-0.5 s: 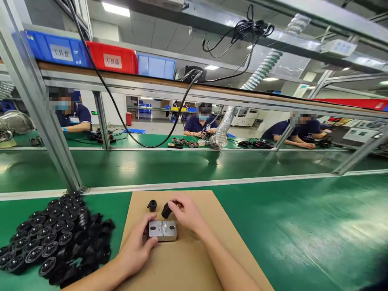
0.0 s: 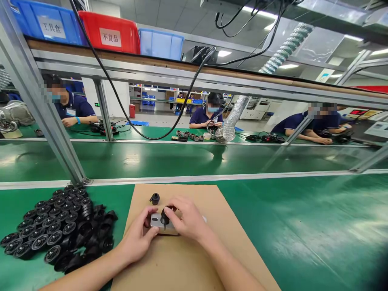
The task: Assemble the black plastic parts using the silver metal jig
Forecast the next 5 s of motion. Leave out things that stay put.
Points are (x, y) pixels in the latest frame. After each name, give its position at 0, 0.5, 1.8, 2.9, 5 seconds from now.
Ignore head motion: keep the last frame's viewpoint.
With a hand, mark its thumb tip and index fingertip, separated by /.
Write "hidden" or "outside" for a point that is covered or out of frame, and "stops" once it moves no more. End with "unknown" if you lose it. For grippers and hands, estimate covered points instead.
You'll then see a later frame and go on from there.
small silver jig top block: hidden hidden (187, 205) (167, 221) hidden
right hand: (168, 209)/(168, 213) (168, 221)/(162, 207) (191, 215)/(182, 193) (170, 234)/(159, 215) unknown

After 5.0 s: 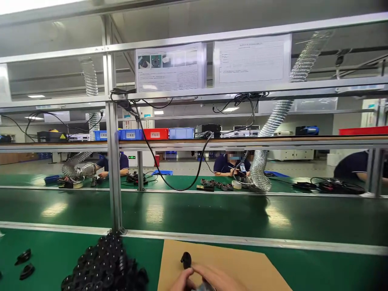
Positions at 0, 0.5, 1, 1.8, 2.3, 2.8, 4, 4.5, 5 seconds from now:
small silver jig top block: hidden (204, 290) outside outside outside outside (203, 265) (203, 265) hidden
black plastic part with nozzle: hidden hidden hidden hidden hidden hidden (205, 278) (181, 268) (154, 226)

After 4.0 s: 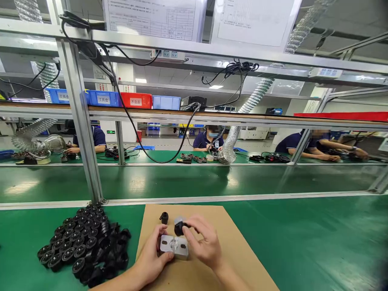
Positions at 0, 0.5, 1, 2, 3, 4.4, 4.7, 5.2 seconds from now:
silver slotted jig base: (174, 247) (173, 246) (173, 246) (175, 245) (171, 244) (169, 240) (169, 240) (163, 239)
small silver jig top block: (179, 221) (179, 221) hidden hidden hidden (183, 223) (184, 227) (171, 221)
black plastic part with nozzle: (179, 229) (160, 224) (136, 195) (172, 281) stops
black plastic part with nozzle: (164, 217) (164, 217) (164, 217) (168, 216) (171, 236) (169, 235) (169, 235) hidden
left hand: (171, 255)/(168, 229) (161, 226)/(161, 218) (135, 202)/(139, 194) (164, 248)/(172, 234) (167, 245)/(167, 229) (164, 248)/(166, 229) (164, 247)/(166, 229) (166, 245)/(163, 225)
right hand: (184, 228)/(180, 227) (174, 228)/(171, 228) (174, 225)/(169, 224) (173, 214)/(171, 215) (172, 227)/(174, 229) (184, 237)/(177, 215) (188, 242)/(178, 219) (166, 229)/(168, 212)

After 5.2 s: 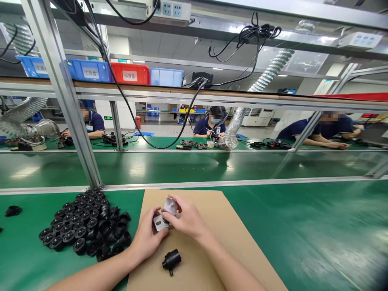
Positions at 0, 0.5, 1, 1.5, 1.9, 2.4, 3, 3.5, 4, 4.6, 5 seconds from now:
silver slotted jig base: (162, 222) (160, 222) (163, 222) (163, 222) (162, 222) (163, 223) (164, 225) (163, 224) (166, 225) (169, 226) (172, 227)
small silver jig top block: (170, 206) (166, 212) (171, 216) (171, 215) (170, 215) (172, 216) (170, 218) (168, 217) (166, 219) (169, 220) (170, 223)
right hand: (165, 214)/(167, 197) (165, 225)/(164, 208) (169, 231)/(163, 204) (169, 227)/(164, 199) (166, 230)/(167, 198) (168, 230)/(163, 203) (165, 231)/(165, 204) (164, 234)/(175, 221) (165, 235)/(171, 218) (173, 233)/(174, 219) (175, 221)/(167, 223)

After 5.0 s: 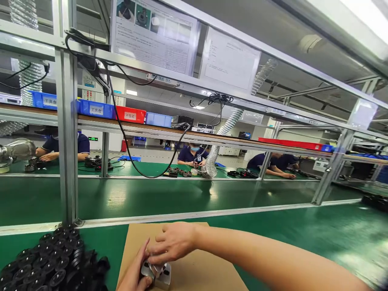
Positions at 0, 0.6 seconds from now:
right hand: (163, 261)/(154, 266) (164, 274)/(156, 260)

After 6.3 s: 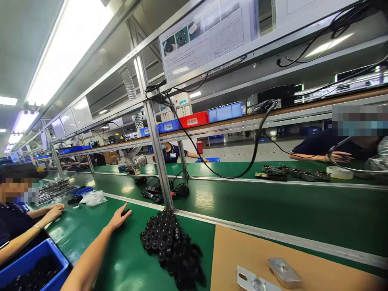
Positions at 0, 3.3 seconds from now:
black plastic part: (126, 210) (234, 250)
left hand: (130, 211)/(129, 207) (114, 227)/(118, 222)

